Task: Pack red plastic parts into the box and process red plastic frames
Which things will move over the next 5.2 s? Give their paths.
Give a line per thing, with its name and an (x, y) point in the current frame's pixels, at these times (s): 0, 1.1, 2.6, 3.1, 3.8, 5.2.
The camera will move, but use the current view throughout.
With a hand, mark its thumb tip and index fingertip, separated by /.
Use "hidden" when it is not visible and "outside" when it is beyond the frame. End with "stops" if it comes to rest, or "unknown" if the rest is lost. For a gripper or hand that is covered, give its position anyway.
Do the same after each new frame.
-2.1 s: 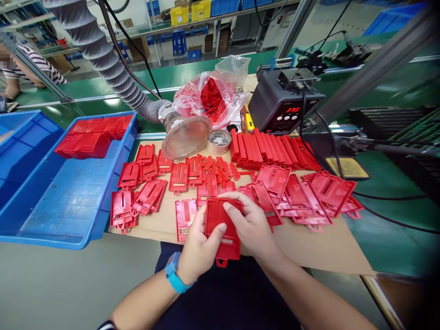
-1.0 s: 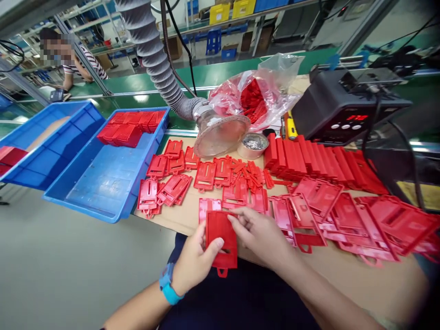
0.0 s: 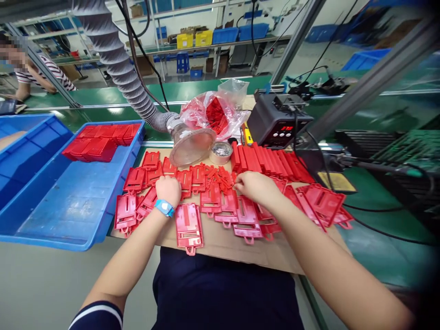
red plastic frame: (183, 182) (212, 208) (223, 219) (225, 220) (224, 224) (188, 224)
left hand: (179, 182)/(175, 184) (211, 209)/(205, 189) (216, 211)/(216, 195) (228, 216)/(223, 202) (227, 218)/(222, 202) (180, 226)/(177, 214)
right hand: (239, 183)/(239, 186) (243, 205)/(240, 198) (222, 213)/(225, 209) (229, 199)/(225, 192) (228, 198)/(228, 200) (188, 202)/(189, 193)

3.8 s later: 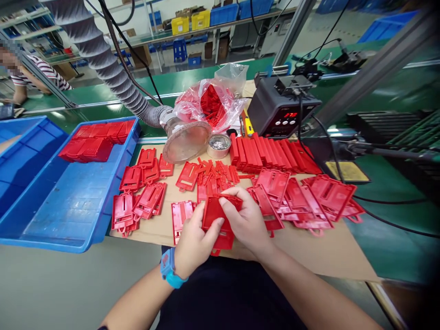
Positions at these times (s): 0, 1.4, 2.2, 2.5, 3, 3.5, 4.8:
red plastic frame: (219, 223) (180, 223) (177, 217) stops
red plastic frame: (188, 176) (188, 176) (188, 176) (188, 176) (181, 172) (202, 202) (209, 212)
small red plastic strip: hidden hidden hidden (227, 170) (228, 178) (204, 191) hidden
left hand: (221, 218)/(217, 200) (175, 226)/(172, 213) (176, 176)/(178, 175) (180, 178)/(178, 180) (174, 169)/(177, 172) (201, 209)/(194, 186) (206, 207)/(199, 192)
right hand: (222, 197)/(222, 199) (183, 201)/(184, 192) (214, 176)/(217, 176) (226, 173)/(225, 168) (231, 188)/(231, 178) (210, 202)/(199, 195) (203, 203)/(206, 188)

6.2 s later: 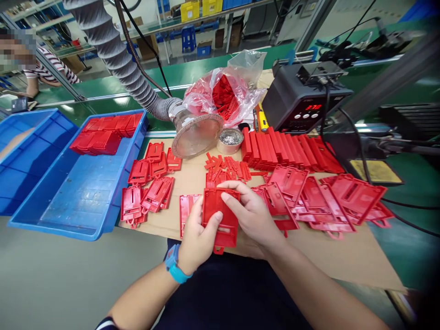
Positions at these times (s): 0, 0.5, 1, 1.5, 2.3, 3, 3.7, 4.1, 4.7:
red plastic frame: (221, 217) (222, 216) (197, 214) (184, 220) (180, 210) stops
red plastic frame: (157, 193) (157, 193) (157, 193) (157, 193) (157, 193) (203, 203) (212, 206) (210, 207) (212, 210)
small red plastic strip: hidden hidden hidden hidden (228, 172) (213, 187) (205, 192) (205, 189) hidden
left hand: (219, 211)/(211, 192) (221, 215)/(212, 192) (196, 209)/(191, 192) (178, 215)/(174, 200) (149, 190)/(148, 192) (200, 205)/(195, 185) (210, 215)/(196, 188) (209, 214)/(196, 188) unknown
right hand: (221, 194)/(218, 189) (223, 190)/(221, 186) (208, 186)/(205, 186) (197, 187)/(197, 182) (233, 175)/(236, 178) (213, 191)/(219, 188) (207, 198)/(206, 192) (211, 197)/(210, 192) (213, 188)/(215, 170)

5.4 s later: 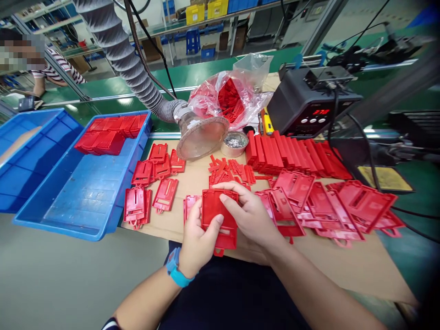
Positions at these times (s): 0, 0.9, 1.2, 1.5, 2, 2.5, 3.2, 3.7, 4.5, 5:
red plastic frame: (220, 220) (217, 220) (214, 218) (198, 210) (196, 218) stops
red plastic frame: (165, 193) (165, 193) (165, 193) (165, 193) (165, 193) (165, 193) (164, 199) (207, 207) (218, 222) (217, 225)
small red plastic strip: hidden hidden hidden hidden hidden hidden (222, 181) (203, 196) hidden hidden
left hand: (218, 213)/(207, 196) (213, 213)/(207, 193) (211, 212)/(203, 193) (176, 206)/(174, 191) (180, 217)/(176, 200) (159, 192)/(157, 194) (156, 193)/(162, 188) (204, 212)/(202, 187) (219, 217)/(215, 200) (216, 218)/(213, 200)
right hand: (220, 195)/(213, 189) (219, 194)/(214, 189) (216, 192)/(213, 185) (203, 188)/(204, 190) (227, 165)/(229, 163) (215, 168)/(214, 170) (238, 197)/(223, 193) (220, 211)/(208, 210) (217, 199)/(217, 182) (218, 198)/(213, 194)

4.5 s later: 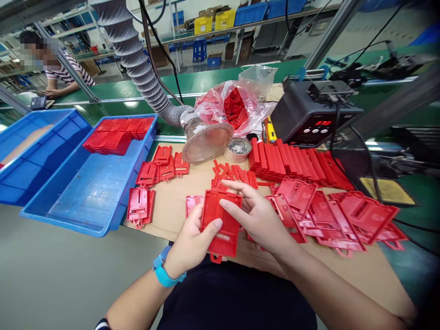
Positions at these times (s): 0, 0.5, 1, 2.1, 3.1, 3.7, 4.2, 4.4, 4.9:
red plastic frame: (221, 224) (220, 226) (221, 228) (202, 219) (200, 219) (192, 199) (205, 213) (217, 217) (232, 226)
small red plastic strip: hidden hidden hidden hidden hidden (234, 178) (256, 189) (261, 196) (243, 211)
left hand: (223, 218)/(219, 202) (220, 220)/(217, 202) (220, 220)/(217, 202) (186, 210)/(183, 196) (183, 205)/(179, 192) (202, 204)/(205, 189) (212, 212)/(209, 199) (223, 218)/(214, 195) (235, 232)/(226, 199)
right hand: (221, 201)/(221, 184) (223, 200)/(218, 196) (224, 201)/(218, 196) (204, 195)/(201, 193) (250, 196)/(252, 202) (234, 197)/(230, 188) (270, 185)/(261, 182) (275, 198)/(265, 190) (269, 240)/(256, 228)

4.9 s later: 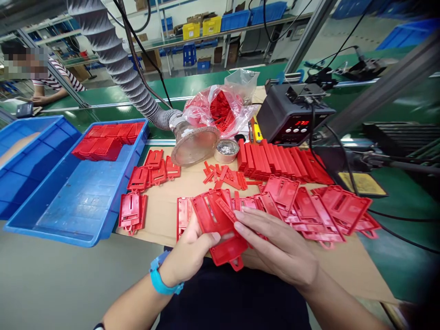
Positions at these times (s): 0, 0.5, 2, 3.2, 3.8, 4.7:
red plastic frame: (219, 226) (223, 231) (230, 239) (165, 206) (238, 247) (220, 221)
small red plastic strip: hidden hidden hidden hidden (262, 202) (249, 210)
left hand: (220, 232)/(212, 200) (224, 236)/(222, 202) (230, 229)/(226, 208) (167, 205)/(153, 186) (242, 250)/(217, 217) (240, 250)/(235, 239)
right hand: (252, 237)/(238, 227) (243, 243)/(222, 233) (231, 208)/(225, 204) (230, 230)/(229, 224) (281, 230)/(276, 231) (280, 239)/(270, 236)

